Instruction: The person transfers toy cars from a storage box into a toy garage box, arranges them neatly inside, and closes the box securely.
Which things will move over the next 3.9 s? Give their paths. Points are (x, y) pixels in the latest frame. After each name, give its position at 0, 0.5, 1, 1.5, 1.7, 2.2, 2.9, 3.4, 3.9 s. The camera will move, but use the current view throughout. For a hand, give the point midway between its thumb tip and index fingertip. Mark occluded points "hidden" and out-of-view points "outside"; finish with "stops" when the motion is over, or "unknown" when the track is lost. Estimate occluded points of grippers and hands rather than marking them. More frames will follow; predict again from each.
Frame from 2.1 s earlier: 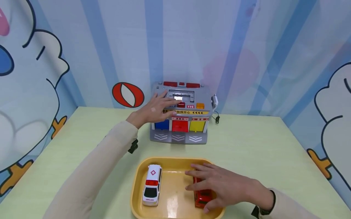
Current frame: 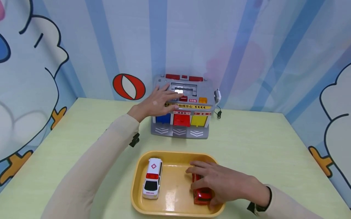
red toy fire truck: (201, 189) (201, 188) (201, 184) (203, 170) (204, 164) (206, 145) (205, 140) (200, 139) (198, 139)
right hand: (195, 194) (196, 192) (196, 189) (197, 175) (199, 169) (200, 150) (198, 143) (194, 142) (192, 142)

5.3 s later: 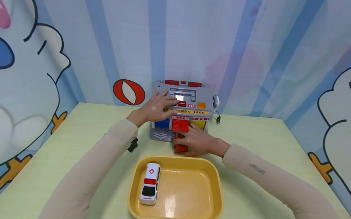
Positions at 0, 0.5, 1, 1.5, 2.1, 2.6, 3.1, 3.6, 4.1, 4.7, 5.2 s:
red toy fire truck: (180, 144) (178, 140) (177, 138) (176, 136) hidden hidden hidden hidden hidden hidden hidden
right hand: (176, 147) (175, 143) (175, 140) (179, 139) (179, 143) (180, 143) (180, 140) (180, 139) (183, 139) (191, 136) (186, 138)

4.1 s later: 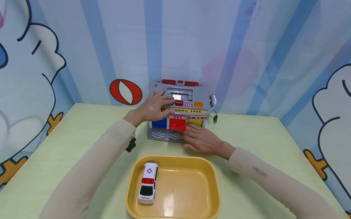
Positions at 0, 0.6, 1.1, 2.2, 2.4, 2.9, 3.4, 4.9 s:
right hand: (181, 138) (188, 135) (183, 138) (178, 137) stops

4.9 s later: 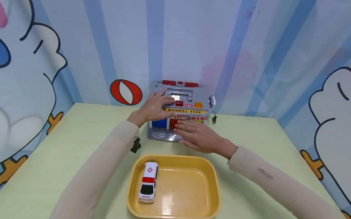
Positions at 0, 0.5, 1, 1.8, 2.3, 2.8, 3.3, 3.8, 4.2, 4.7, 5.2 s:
right hand: (176, 135) (180, 120) (191, 99) (195, 97) stops

